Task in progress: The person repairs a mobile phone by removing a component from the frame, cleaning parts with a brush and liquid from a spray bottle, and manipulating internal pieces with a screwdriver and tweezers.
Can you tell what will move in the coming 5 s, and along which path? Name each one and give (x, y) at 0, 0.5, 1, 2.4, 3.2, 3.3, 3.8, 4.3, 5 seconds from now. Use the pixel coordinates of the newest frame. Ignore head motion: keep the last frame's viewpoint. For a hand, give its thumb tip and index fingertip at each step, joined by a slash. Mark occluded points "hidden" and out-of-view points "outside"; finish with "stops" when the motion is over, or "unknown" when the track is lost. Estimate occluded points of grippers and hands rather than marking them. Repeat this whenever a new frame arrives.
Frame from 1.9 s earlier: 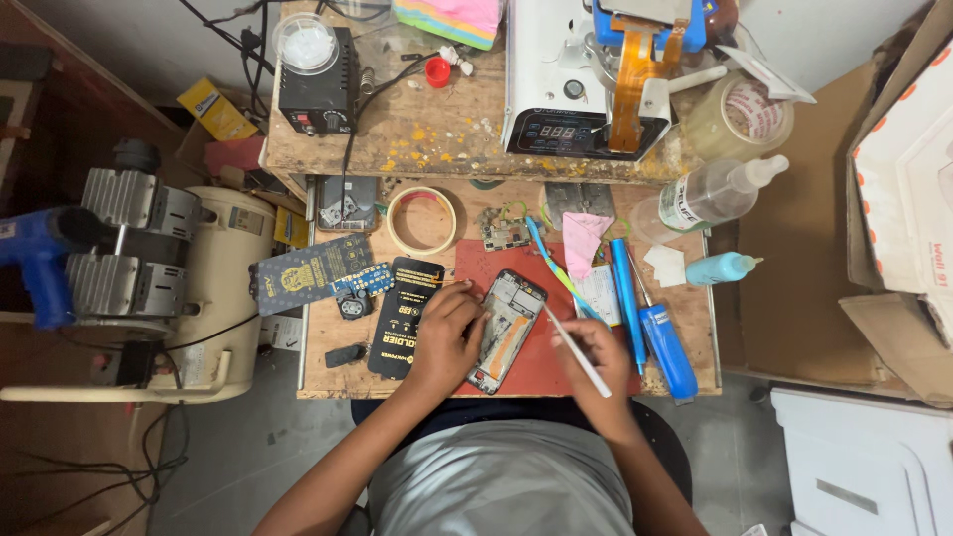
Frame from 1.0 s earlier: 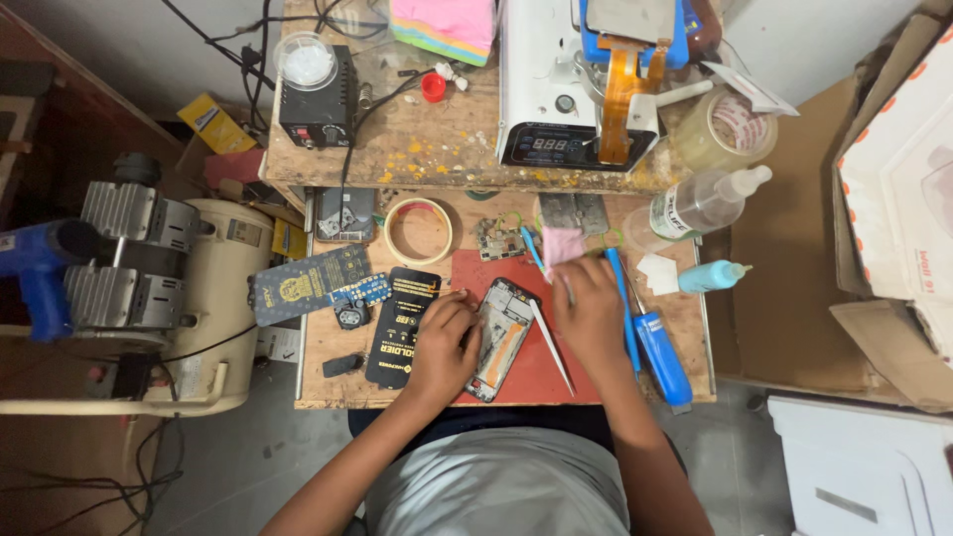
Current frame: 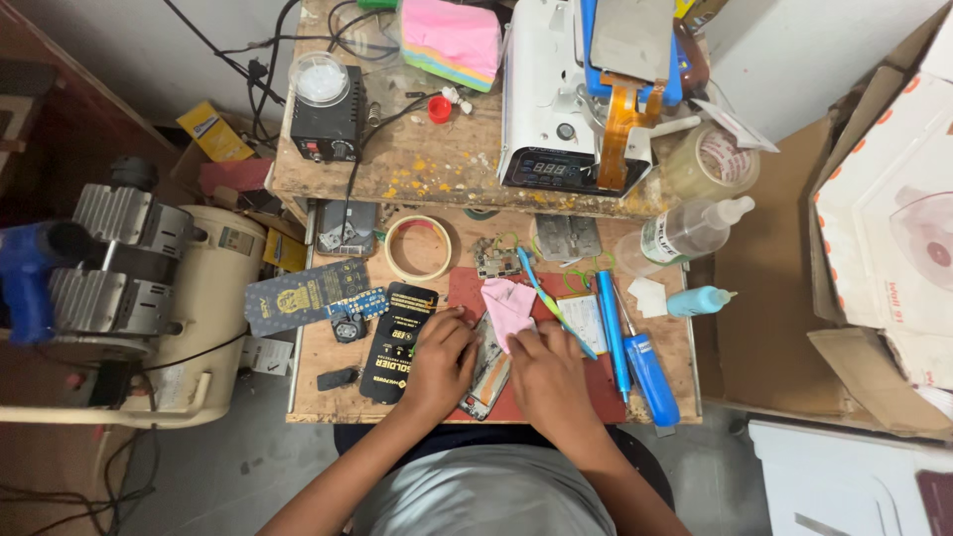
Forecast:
small pink cloth: (508, 307) (512, 305) (577, 299) (573, 279) stops
phone motherboard: (496, 259) (496, 259) (496, 259) (508, 300) (520, 328) (520, 329) (516, 327) stops
clear spray bottle: (679, 235) (679, 235) (679, 235) (715, 298) (567, 430) (572, 431) (582, 442) (614, 450) (606, 465)
left hand: (477, 343)/(473, 337) (474, 343)/(471, 339) (484, 342)/(477, 328) (501, 317)/(522, 270) (451, 273)/(548, 292) (454, 274)/(547, 293) (452, 273)/(544, 291) stops
right hand: (512, 361)/(509, 337) (503, 349)/(500, 332) (593, 296)/(592, 301) (681, 308)/(810, 249) (552, 423)/(547, 341) (554, 418)/(551, 341) (571, 438)/(561, 357) (606, 442)/(606, 353) (599, 472)/(590, 388)

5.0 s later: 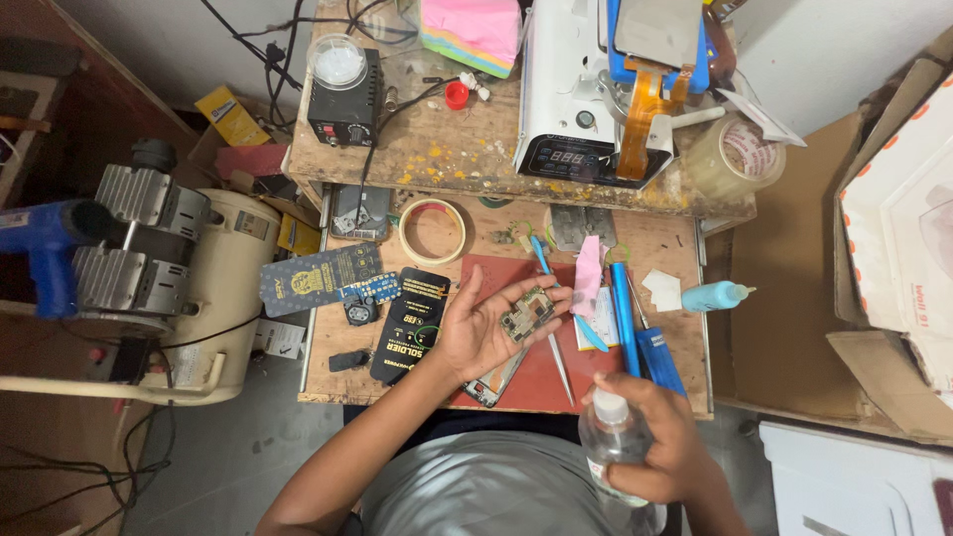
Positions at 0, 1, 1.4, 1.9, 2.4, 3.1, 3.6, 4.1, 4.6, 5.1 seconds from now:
small pink cloth: (588, 272) (588, 272) (588, 272) (588, 272) (588, 272) (588, 272) (588, 272) (588, 272) (598, 263) (509, 310)
phone motherboard: (527, 313) (520, 309) (503, 318) (507, 324) (505, 323) (505, 323) (502, 319) (483, 302) (487, 307) (493, 311)
clear spray bottle: (619, 454) (613, 435) (589, 436) (592, 440) (605, 448) (740, 320) (694, 223) stops
left hand: (472, 261)/(554, 278) (507, 290)/(523, 288) (474, 268)/(535, 293) (471, 268)/(559, 278) (467, 267)/(557, 276) (470, 269)/(559, 277) (482, 276)/(541, 262) (438, 255)/(512, 240) (456, 261)/(521, 248) (474, 271)/(534, 258)
right hand: (609, 461)/(604, 378) (604, 444)/(614, 352) (580, 437)/(568, 351) (579, 440)/(567, 357) (599, 450)/(593, 368) (735, 321)/(876, 306) (671, 218)/(780, 184) (701, 270)/(736, 266) (607, 272)/(612, 268) (495, 359)/(501, 313)

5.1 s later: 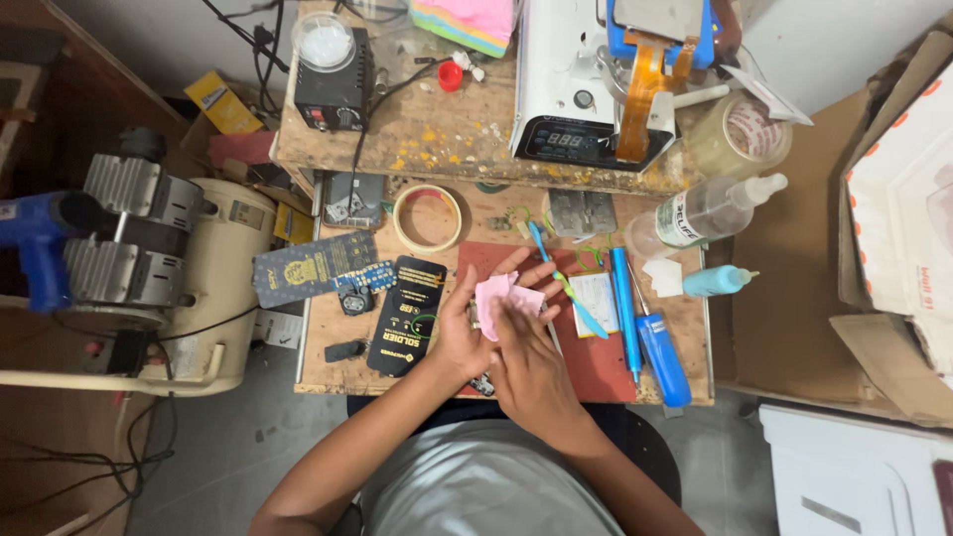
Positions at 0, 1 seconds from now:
small pink cloth: (505, 301) (532, 288)
right hand: (491, 352)/(497, 304) (517, 342)/(525, 298)

